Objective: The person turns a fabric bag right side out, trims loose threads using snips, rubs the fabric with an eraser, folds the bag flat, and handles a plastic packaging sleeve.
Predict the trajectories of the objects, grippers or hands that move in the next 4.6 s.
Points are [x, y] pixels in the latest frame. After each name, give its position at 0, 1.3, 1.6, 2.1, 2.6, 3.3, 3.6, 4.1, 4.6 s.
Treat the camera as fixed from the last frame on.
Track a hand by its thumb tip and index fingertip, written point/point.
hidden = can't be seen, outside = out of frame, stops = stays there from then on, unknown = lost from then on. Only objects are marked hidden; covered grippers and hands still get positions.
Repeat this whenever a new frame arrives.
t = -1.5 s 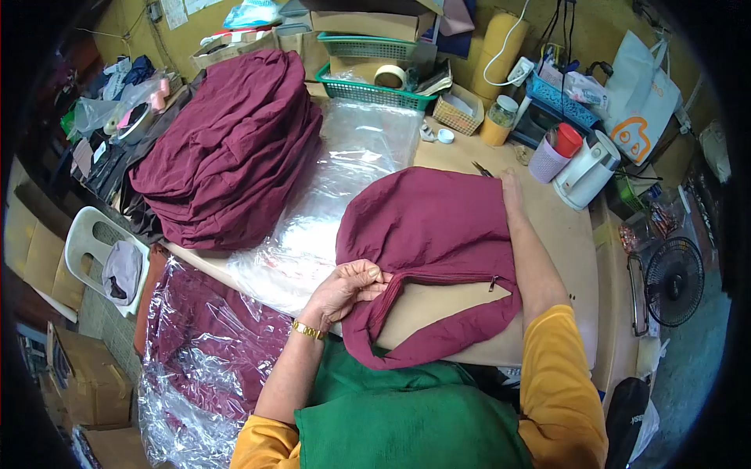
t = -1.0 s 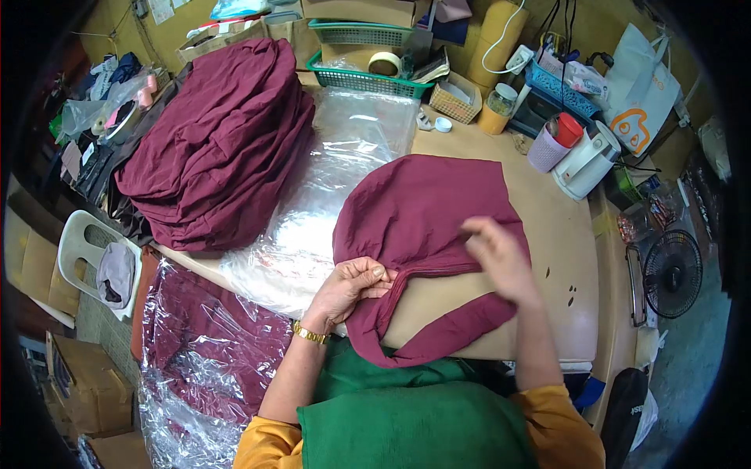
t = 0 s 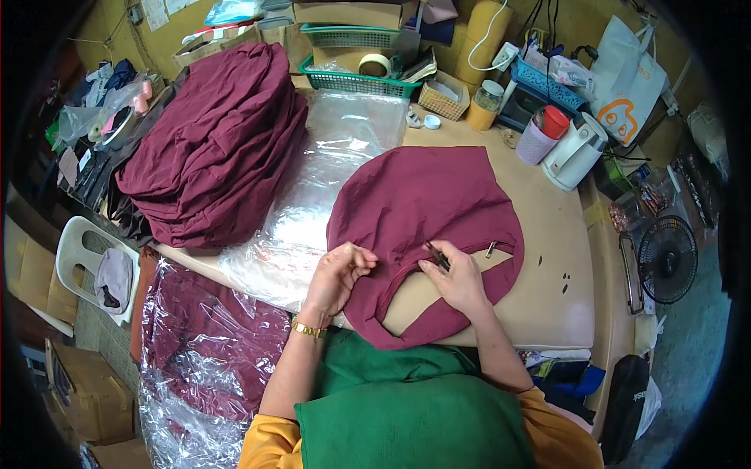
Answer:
black thread snips: [437, 256] [417, 282] [426, 270] stops
left hand: [352, 255]/[358, 255] [395, 262]/[392, 271] [368, 249]/[376, 265] [340, 252]/[346, 275] [380, 283]/[372, 285] [392, 285]/[388, 275] [381, 272]/[376, 279] [402, 286]/[396, 277] [380, 284]/[373, 284]
right hand: [423, 260]/[432, 252] [416, 287]/[417, 272] [421, 276]/[428, 260] [414, 281]/[431, 269] [414, 280]/[431, 270] [414, 279]/[430, 270] [416, 280]/[432, 271] [416, 281]/[431, 270] [425, 279]/[435, 268]

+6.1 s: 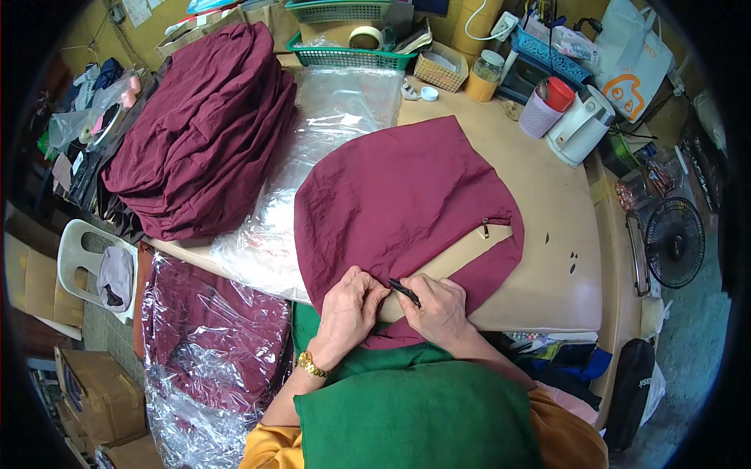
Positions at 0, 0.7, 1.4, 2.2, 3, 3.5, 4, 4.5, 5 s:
maroon fabric shoulder bag: [399, 209] [402, 209] [397, 212] [397, 215] [396, 214] [401, 214] [396, 250] [499, 86] [422, 213]
black thread snips: [405, 292] [451, 246] [448, 247] [447, 244] [494, 174] [496, 163] [497, 152] stops
left hand: [383, 289]/[373, 292] [397, 316]/[387, 293] [373, 302]/[363, 301] [294, 254]/[302, 289] [392, 286]/[389, 281] [312, 203]/[291, 182] [285, 184]/[286, 192] [287, 169]/[279, 171] [351, 263]/[339, 220]
right hand: [404, 294]/[408, 286] [447, 244]/[449, 234] [435, 246]/[441, 244] [435, 242]/[442, 244] [482, 180]/[491, 167] [463, 127]/[462, 119] [461, 195]/[455, 186] [613, 193]/[606, 173] [516, 243]/[528, 229]

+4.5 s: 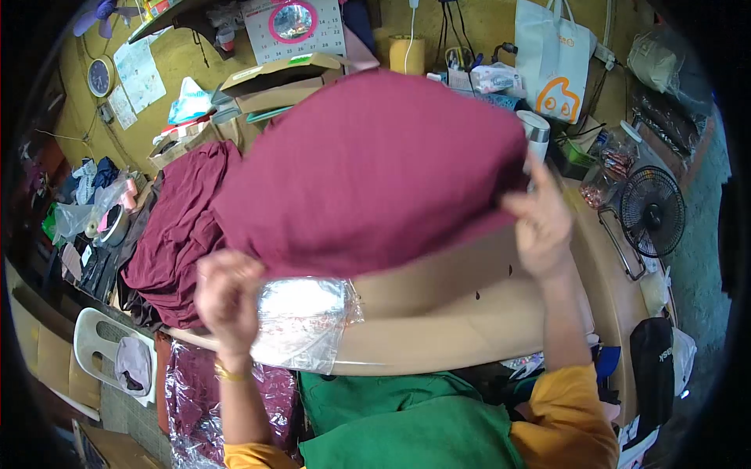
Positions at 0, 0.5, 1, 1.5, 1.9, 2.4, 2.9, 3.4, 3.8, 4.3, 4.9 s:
maroon fabric shoulder bag: [375, 182] [374, 282] [371, 291] [356, 286] [346, 289] [349, 290] [350, 293] [351, 293] [356, 292] [359, 297] [361, 292]
left hand: [258, 271]/[251, 273] [327, 330]/[309, 299] [293, 316]/[273, 311] [310, 322]/[298, 315] [314, 326]/[305, 322] [319, 330]/[309, 319] [317, 327]/[308, 327] [317, 326]/[308, 326] [316, 328]/[309, 321] [313, 318]/[302, 315] [334, 329]/[324, 331]
right hand: [523, 214]/[507, 201] [470, 285]/[477, 269] [461, 275]/[463, 271] [307, 324]/[306, 303] [316, 307]/[326, 314] [320, 309]/[342, 308] [329, 316]/[344, 313] [331, 312]/[343, 310] [341, 304]/[344, 305] [333, 324]/[342, 325] [336, 315]/[343, 313]

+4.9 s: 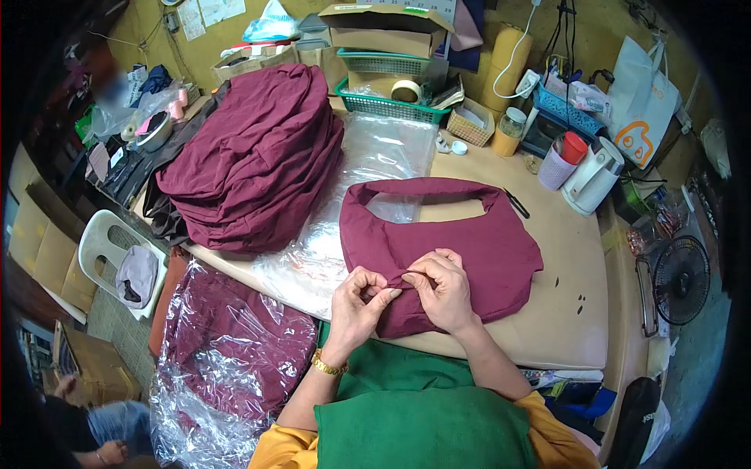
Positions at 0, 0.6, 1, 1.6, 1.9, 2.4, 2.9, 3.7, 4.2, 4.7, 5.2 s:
maroon fabric shoulder bag: [439, 258] [440, 269] [451, 261] [471, 268] [445, 272] [469, 281] [453, 268] [435, 274] [475, 282] [467, 275] [481, 280]
left hand: [396, 290]/[384, 289] [391, 283]/[384, 286] [401, 310]/[371, 290] [388, 311]/[364, 287] [370, 265]/[367, 271] [446, 277]/[444, 246] [502, 279]/[496, 281] [517, 271]/[508, 265] [529, 247]/[517, 244] [552, 309]/[557, 292] [406, 307]/[398, 298]
right hand: [407, 275]/[414, 275] [410, 271]/[419, 278] [417, 260]/[424, 256] [387, 267]/[400, 269] [515, 277]/[524, 271] [512, 266]/[513, 280] [492, 294]/[505, 284] [484, 330]/[508, 304] [516, 313]/[516, 321] [521, 325]/[530, 318] [535, 286]/[556, 267]

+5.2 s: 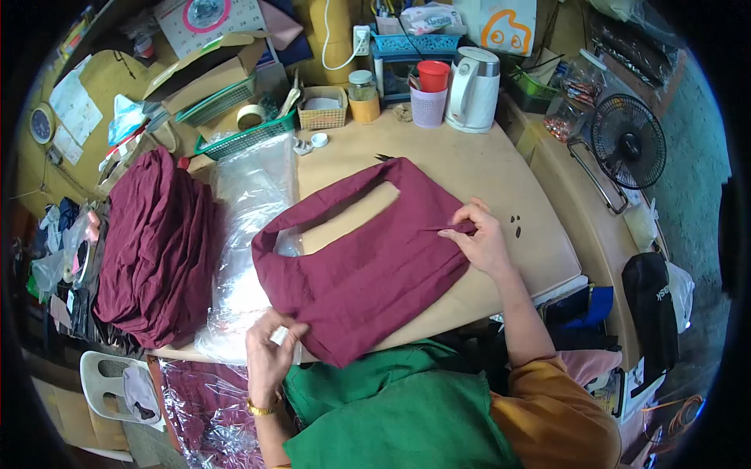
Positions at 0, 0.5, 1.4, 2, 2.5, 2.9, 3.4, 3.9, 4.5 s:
maroon fabric shoulder bag: [364, 270] [359, 282] [341, 281] [338, 281] [346, 278] [338, 269] [363, 275] [367, 271] [368, 272]
left hand: [303, 330]/[291, 325] [252, 296]/[259, 305] [235, 306]/[239, 313] [281, 321]/[263, 322] [323, 335]/[281, 307] [287, 337]/[253, 318] [297, 328]/[292, 317] [294, 336]/[287, 331] [280, 334]/[282, 321]
right hand: [439, 241]/[452, 211] [444, 228]/[459, 244] [443, 222]/[446, 225] [417, 253]/[426, 223] [290, 299]/[297, 294] [290, 316]/[289, 287] [475, 268]/[473, 252] [474, 271]/[471, 256] [471, 262]/[460, 250]

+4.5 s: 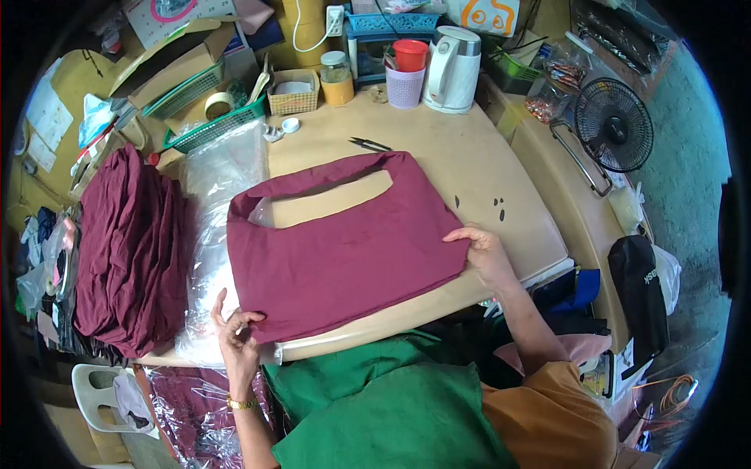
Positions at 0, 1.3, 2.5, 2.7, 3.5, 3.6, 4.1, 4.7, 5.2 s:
maroon fabric shoulder bag: [346, 264] [327, 274] [341, 279] [346, 275] [348, 258] [347, 257] [347, 285] [336, 273] [336, 279]
left hand: [259, 334]/[259, 321] [288, 334]/[242, 318] [280, 352]/[275, 346] [286, 352]/[284, 350] [329, 301]/[294, 268] [328, 302]/[293, 270] [271, 225]/[290, 234] [210, 264]/[232, 255] [284, 253]/[297, 249]
right hand: [454, 249]/[443, 236] [266, 316]/[274, 308] [466, 269]/[458, 261] [470, 258]/[469, 258] [389, 265]/[392, 220] [388, 266]/[394, 222] [372, 174]/[366, 196] [430, 169]/[395, 167] [365, 202]/[349, 223]

